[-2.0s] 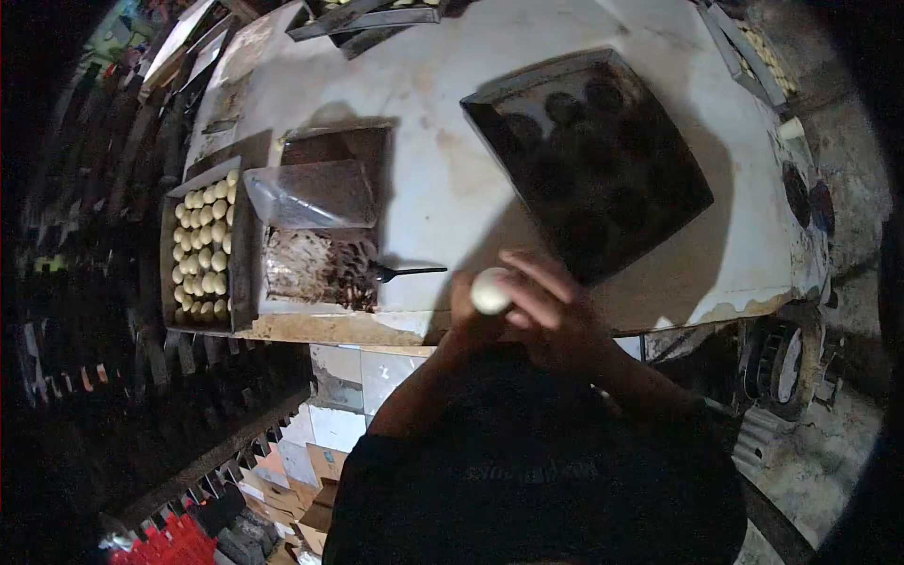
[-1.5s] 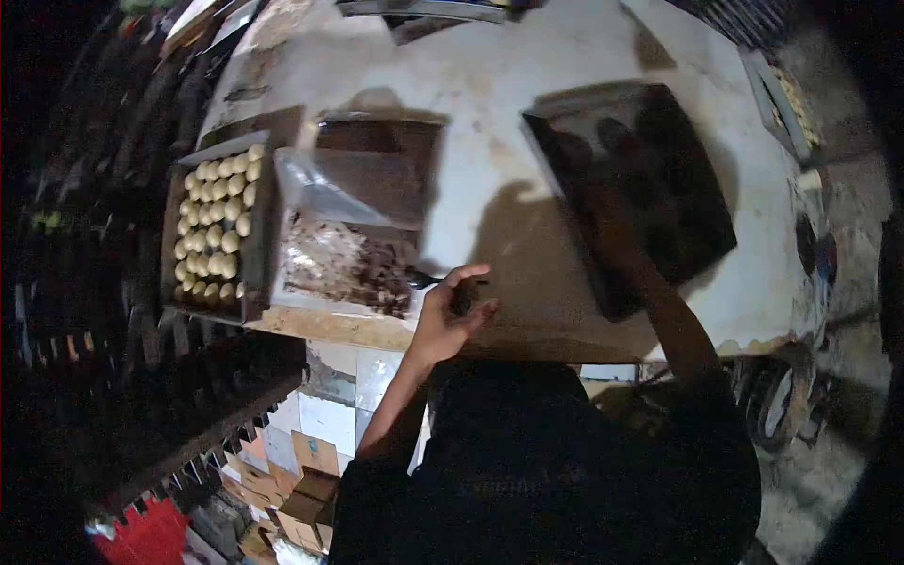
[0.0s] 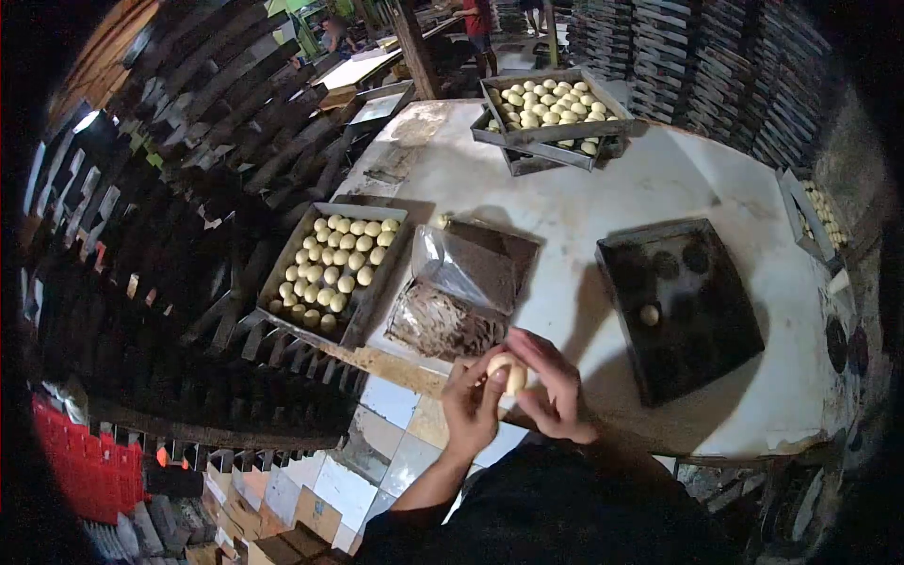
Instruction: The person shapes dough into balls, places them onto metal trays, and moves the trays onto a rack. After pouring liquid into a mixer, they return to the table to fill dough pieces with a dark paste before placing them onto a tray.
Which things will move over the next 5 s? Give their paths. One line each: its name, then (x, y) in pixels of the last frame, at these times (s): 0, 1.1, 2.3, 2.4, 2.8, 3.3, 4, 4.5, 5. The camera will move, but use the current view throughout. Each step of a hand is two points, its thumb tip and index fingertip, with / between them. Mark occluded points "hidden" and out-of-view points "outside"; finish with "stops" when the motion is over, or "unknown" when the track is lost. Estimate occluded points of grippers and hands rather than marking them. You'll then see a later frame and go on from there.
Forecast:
pale dough ball: (507, 373) (415, 414) (444, 370) (459, 367) (431, 364) (374, 405) (342, 496) (430, 420) (575, 348)
black fork: hidden (501, 354) (478, 352) (469, 348) (501, 352) (503, 379) stops
left hand: (508, 375)/(503, 352) (391, 411)/(409, 400) (429, 362)/(439, 354) (434, 356)/(451, 349) (404, 362)/(418, 354) (377, 427)/(350, 399) (342, 509)/(311, 490) (449, 432)/(409, 398) (586, 349)/(581, 340)
right hand: (515, 383)/(518, 341) (518, 368)/(512, 353) (487, 355)/(489, 353) (480, 353)/(479, 347) (511, 361)/(503, 342) (363, 427)/(360, 406) (314, 524)/(306, 506) (451, 435)/(440, 417) (609, 318)/(603, 304)

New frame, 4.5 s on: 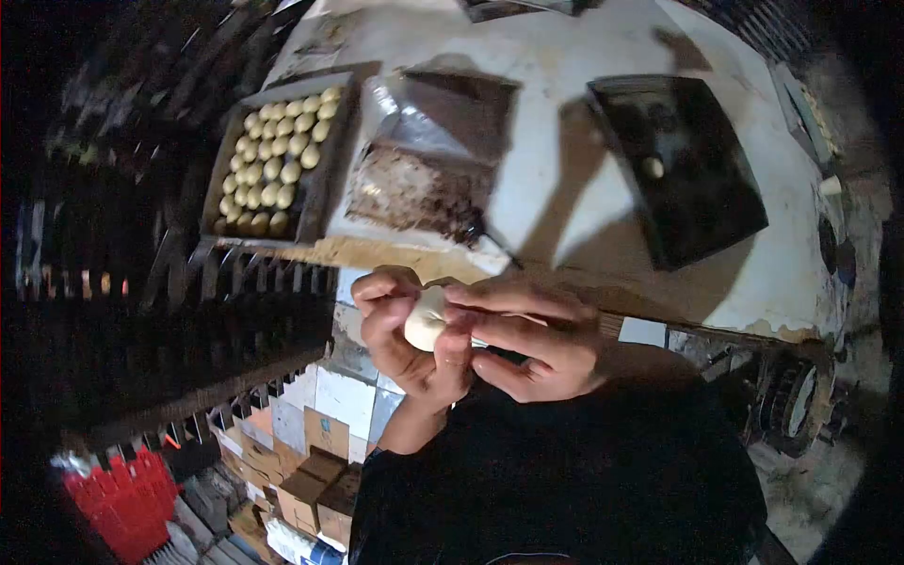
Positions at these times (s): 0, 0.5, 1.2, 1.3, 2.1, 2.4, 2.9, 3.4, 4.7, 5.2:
pale dough ball: (431, 319) (576, 208) hidden hidden (625, 118) stops
pale dough ball: (278, 223) (278, 223) (278, 223) (278, 223) (442, 196) (457, 224) (387, 296) (428, 315) (443, 239) (420, 229)
black fork: (497, 247) (497, 247) (497, 247) (497, 247) (497, 247) (497, 247) (497, 247) (489, 227) (468, 217) (491, 219)
left hand: (475, 342)/(400, 300) (595, 203)/(587, 192) (472, 190)/(462, 174) (422, 198)/(413, 186) (398, 187)/(350, 134) (454, 199)/(422, 167) (340, 328)/(359, 315) (375, 332)/(396, 325) (415, 216)/(436, 212) (382, 221)/(404, 213)
right hand: (474, 343)/(457, 322) (643, 161)/(631, 144) (621, 107)/(623, 100) (620, 101)/(622, 91) (398, 176)/(392, 153) (451, 178)/(444, 133) (364, 277)/(359, 267) (498, 238)/(490, 213) (483, 213)/(481, 211) (476, 217)/(475, 204)

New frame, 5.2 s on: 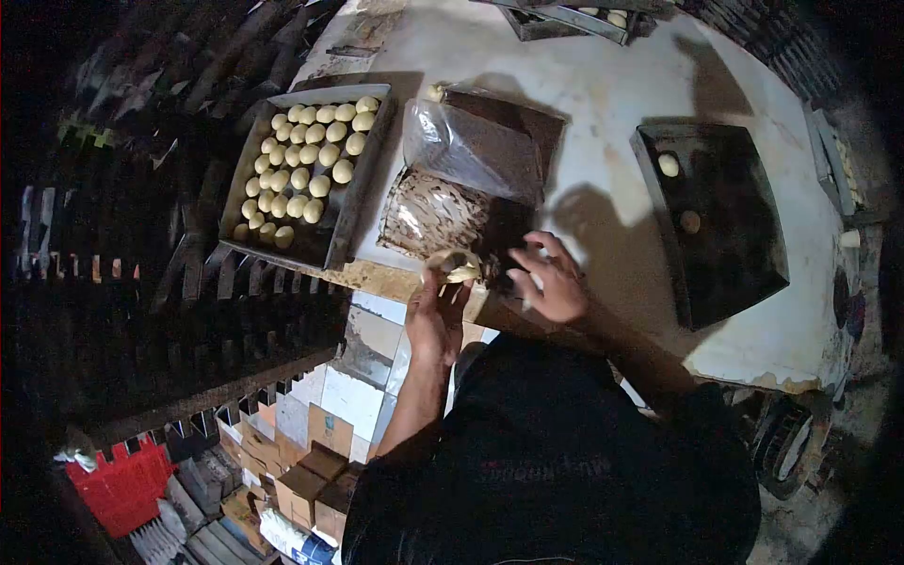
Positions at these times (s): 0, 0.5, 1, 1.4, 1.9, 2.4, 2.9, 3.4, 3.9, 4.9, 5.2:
pale dough ball: (455, 267) (368, 344) (353, 475) (432, 468) (641, 339) (707, 262) (717, 233) (723, 214) stops
pale dough ball: (314, 210) (314, 210) (314, 210) (314, 210) (314, 210) (313, 210) (312, 209) (311, 208) (524, 228) (439, 427) (414, 392)
black fork: (529, 266) (548, 268) (548, 268) (548, 268) (548, 268) (548, 268) (548, 268) (548, 268) (548, 268) (548, 268) (524, 267)
left hand: (424, 271)/(446, 263) (398, 397)/(348, 359) (363, 494)/(339, 475) (396, 517)/(435, 477) (721, 356)/(708, 311) (710, 292)/(706, 269) (586, 269)/(583, 251) (312, 209)/(300, 218) (527, 260)/(483, 191) (409, 420)/(438, 415) (395, 393)/(420, 372)
right hand: (518, 270)/(518, 256) (363, 400)/(361, 379) (350, 503)/(346, 488) (438, 502)/(449, 479) (691, 346)/(692, 333) (725, 258)/(721, 248) (718, 214)/(722, 197) (650, 224)/(654, 210) (526, 257)/(526, 215) (478, 346)/(473, 332) (549, 277)/(531, 255)

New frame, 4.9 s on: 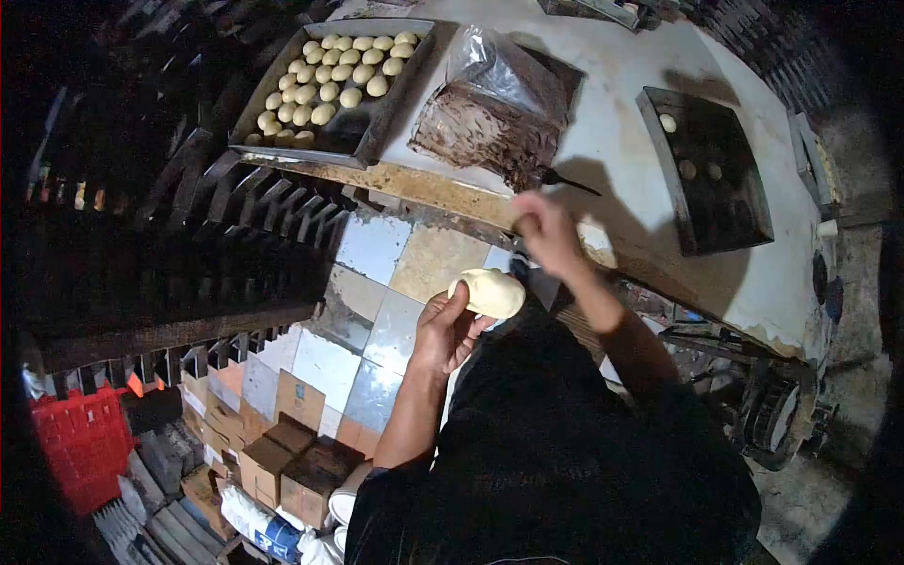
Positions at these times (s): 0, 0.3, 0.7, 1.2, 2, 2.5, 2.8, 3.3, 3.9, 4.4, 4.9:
pale dough ball: (487, 294) (467, 248) (456, 186) (507, 174) (443, 165) (439, 260) (436, 343) (671, 232) hidden hidden (701, 214)
black fork: (569, 182) (551, 176) (547, 154) (535, 153) (573, 179) stops
left hand: (454, 282)/(485, 281) (447, 239)/(471, 228) (441, 178)/(456, 172) (490, 160)/(501, 163) (484, 191)/(447, 144) (396, 372)/(386, 348) (443, 384)/(437, 319) (748, 252)/(707, 163) (687, 260)/(681, 251) (614, 184)/(617, 164) (302, 131)/(286, 132)
right hand: (524, 216)/(517, 206) (574, 186)/(559, 164) (560, 169)/(545, 148) (554, 160)/(548, 153) (455, 185)/(465, 155) (392, 373)/(390, 333) (464, 366)/(465, 334) (714, 247)/(730, 225) (713, 232)/(713, 221) (692, 222)/(695, 197) (628, 141)/(631, 131)

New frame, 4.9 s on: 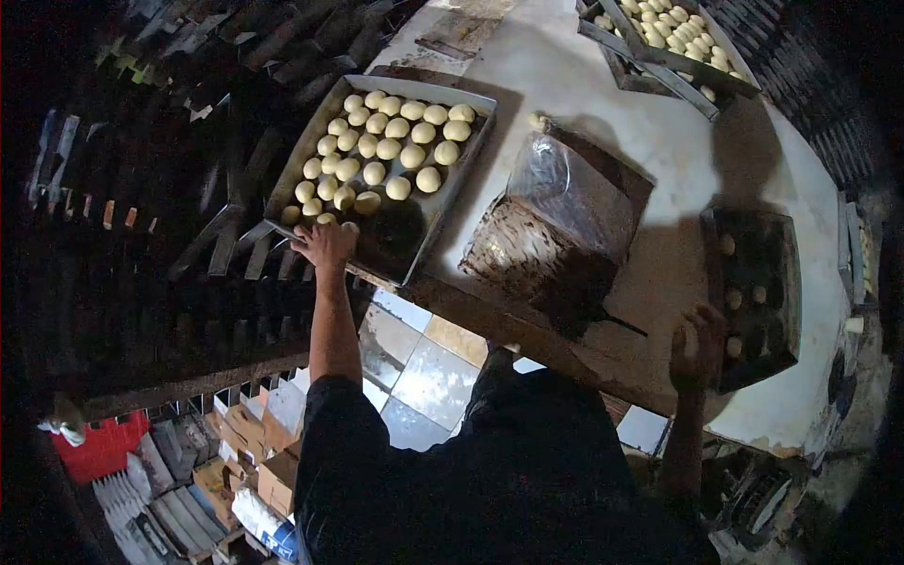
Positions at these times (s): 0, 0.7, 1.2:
pale dough ball: (346, 230) (667, 392) (543, 456)
left hand: (344, 227)/(327, 223) (669, 400)/(662, 362) (534, 458)/(553, 443)
right hand: (683, 325)/(689, 313) (682, 413)/(695, 380) (575, 433)/(569, 419)

